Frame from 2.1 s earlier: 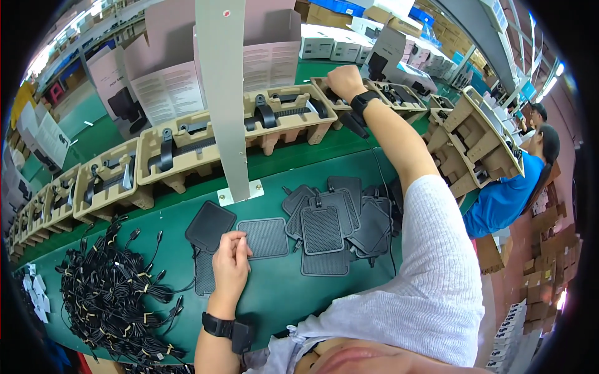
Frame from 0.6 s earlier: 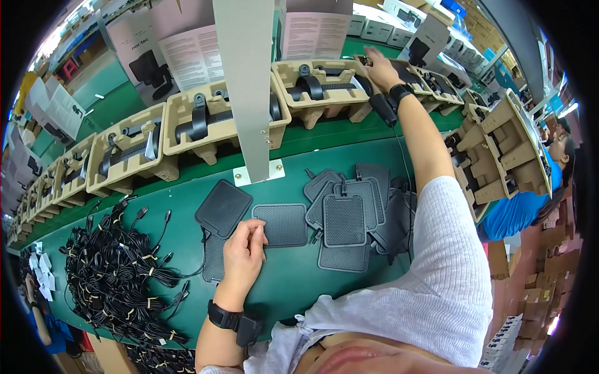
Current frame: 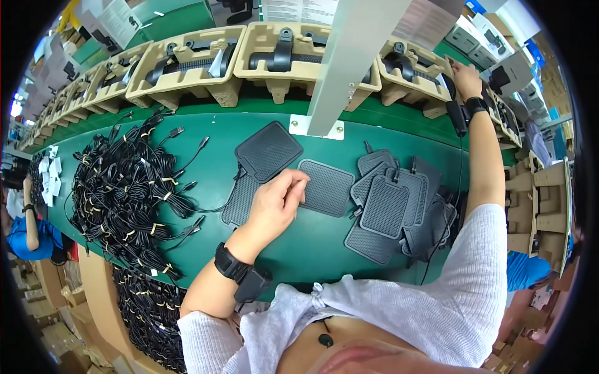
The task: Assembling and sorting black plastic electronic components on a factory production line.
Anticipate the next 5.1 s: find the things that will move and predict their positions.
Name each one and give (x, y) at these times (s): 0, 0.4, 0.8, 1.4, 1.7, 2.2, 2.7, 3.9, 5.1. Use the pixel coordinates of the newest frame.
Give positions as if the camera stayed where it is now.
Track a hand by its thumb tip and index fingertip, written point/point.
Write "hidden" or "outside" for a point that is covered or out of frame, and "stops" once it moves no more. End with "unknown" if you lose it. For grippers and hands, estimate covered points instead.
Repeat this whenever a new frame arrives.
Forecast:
black mesh pop filter: (269, 151) (269, 151) (278, 144) (312, 182) (318, 178) (302, 169) (295, 167) (387, 45) (413, 71)
black mesh pop filter: (326, 187) (326, 187) (326, 187) (351, 168) (367, 156) (469, 78) (462, 73) (485, 101) (485, 101)
coiled black USB cable: (180, 204) (180, 204) (180, 204) (180, 204) (180, 204) (180, 204) (180, 204) (180, 204) (166, 179)
left hand: (301, 185)/(306, 181) (290, 171)/(293, 167) (273, 156)/(254, 130) (298, 185)/(303, 163) (314, 194)/(320, 176) (296, 180)/(297, 163) (288, 179)/(290, 164) (311, 188)/(310, 180) (318, 192)/(322, 165)
right hand: (452, 68)/(452, 65) (459, 68)/(462, 57) (361, 169)/(365, 129) (332, 163)/(321, 149) (364, 155)/(366, 130) (480, 69)/(482, 59) (462, 49)/(456, 40) (407, 42)/(403, 48) (173, 196)/(176, 172)

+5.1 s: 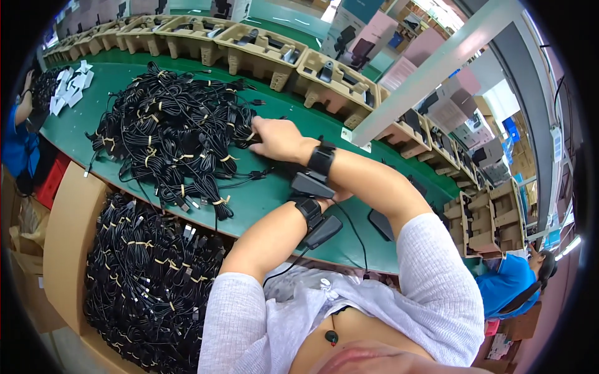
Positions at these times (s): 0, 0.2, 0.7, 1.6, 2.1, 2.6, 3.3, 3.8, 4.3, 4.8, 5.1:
coiled black USB cable: (248, 134) (296, 109) (377, 164) (443, 139) (436, 129) hidden hidden hidden hidden hidden hidden
coiled black USB cable: hidden hidden hidden hidden hidden hidden hidden (224, 145) (370, 121) (386, 157) (359, 205)
left hand: (359, 182)/(365, 166) (369, 179)/(373, 167) (370, 165)/(373, 166) (355, 183)/(357, 176) (355, 180)/(357, 178) (354, 185)/(358, 183) (364, 186)/(367, 185) (366, 198)/(371, 186) (373, 190)/(381, 185) (377, 165)/(384, 165) (371, 179)/(374, 195)
right hand: (249, 150)/(258, 134) (300, 117)/(296, 117) (383, 161)/(381, 157) (444, 140)/(446, 139) (434, 131)/(436, 135) (434, 136)/(435, 136) (391, 136)/(384, 127) (224, 161)/(236, 147) (371, 139)/(381, 121) (388, 173)/(395, 159) (370, 191)/(365, 170)

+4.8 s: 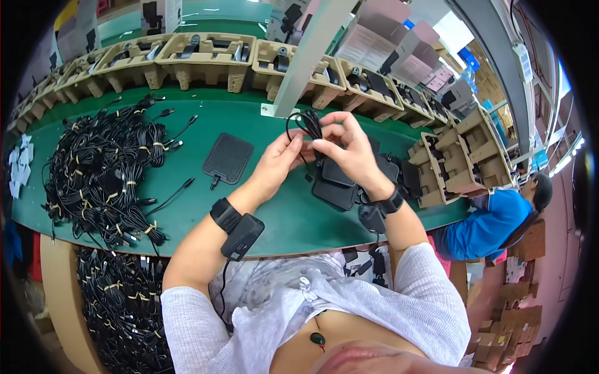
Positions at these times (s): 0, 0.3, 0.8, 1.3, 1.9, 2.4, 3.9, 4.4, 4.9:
black mesh pop filter: (227, 158) (227, 158) (227, 158) (227, 158) (227, 158) (227, 158) (220, 164) (264, 126) (309, 152)
coiled black USB cable: (310, 124) (295, 187) (365, 80) (368, 66) (367, 76) hidden hidden hidden hidden
left hand: (301, 137)/(313, 133) (304, 153)/(312, 169) (290, 146)/(297, 151) (288, 152)/(293, 154) (289, 155)/(292, 154) (291, 160)/(293, 158) (298, 182)/(303, 172) (304, 171)/(307, 168) (303, 170)/(304, 145)
right hand: (316, 143)/(323, 122) (303, 168)/(286, 149) (367, 96)/(367, 87) (369, 65)/(375, 65) (366, 81)/(369, 78) (363, 81)/(365, 77) (229, 182)/(214, 128) (271, 120)/(272, 99) (325, 147)/(313, 131)

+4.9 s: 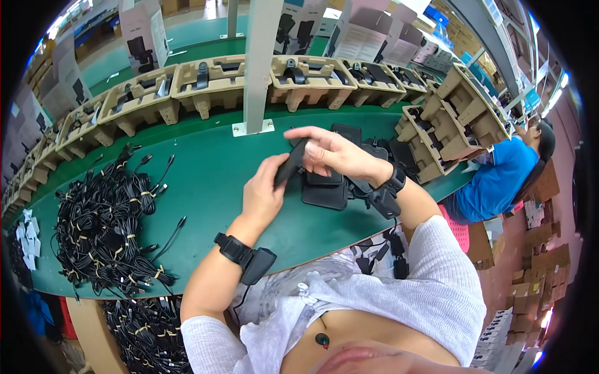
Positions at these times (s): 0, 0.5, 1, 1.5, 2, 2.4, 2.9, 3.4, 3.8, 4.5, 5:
black mesh pop filter: (293, 162) (344, 56) (325, 70) (336, 69) stops
coiled black USB cable: hidden hidden hidden (137, 206) (143, 204) (186, 188) (273, 114) (304, 88) (320, 63) hidden hidden
left hand: (292, 180)/(286, 156) (286, 178)/(284, 169) (283, 180)/(283, 177) (290, 177)/(285, 174) (296, 168)/(296, 158) (292, 180)/(290, 174) (256, 153)/(264, 154) (269, 168)/(269, 159) (272, 169)/(273, 163) (273, 172)/(275, 167) (276, 172)/(277, 168)
right hand: (305, 153)/(291, 139) (351, 47)/(350, 38) (333, 60)/(332, 56) (235, 133)/(221, 133) (153, 197)/(145, 197) (202, 187)/(198, 178) (278, 122)/(271, 126) (314, 99)/(311, 82) (321, 65)/(326, 60) (313, 66)/(321, 66) (320, 75)/(321, 62)

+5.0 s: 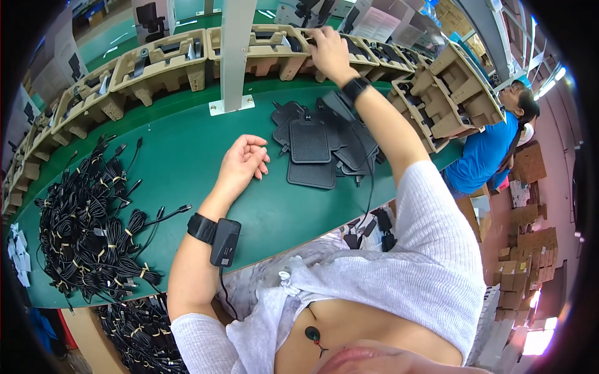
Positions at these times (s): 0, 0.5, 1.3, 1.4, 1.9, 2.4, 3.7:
black mesh pop filter: (309, 141) (309, 138) (284, 25) (280, 32) (286, 37) stops
coiled black USB cable: (134, 224) (134, 224) (134, 224) (134, 224) (134, 224) (134, 224) (257, 147)
left hand: (265, 150)/(266, 145) (264, 147)/(265, 147) (264, 152)/(266, 153) (265, 152)/(267, 153) (268, 152)/(271, 151) (221, 145)/(227, 131) (265, 139)/(266, 130)
right hand: (308, 48)/(310, 35) (316, 159)/(295, 131) (286, 13)/(285, 5) (278, 24)/(278, 14) (280, 52)/(282, 52) (160, 215)/(146, 208) (273, 149)/(252, 126)

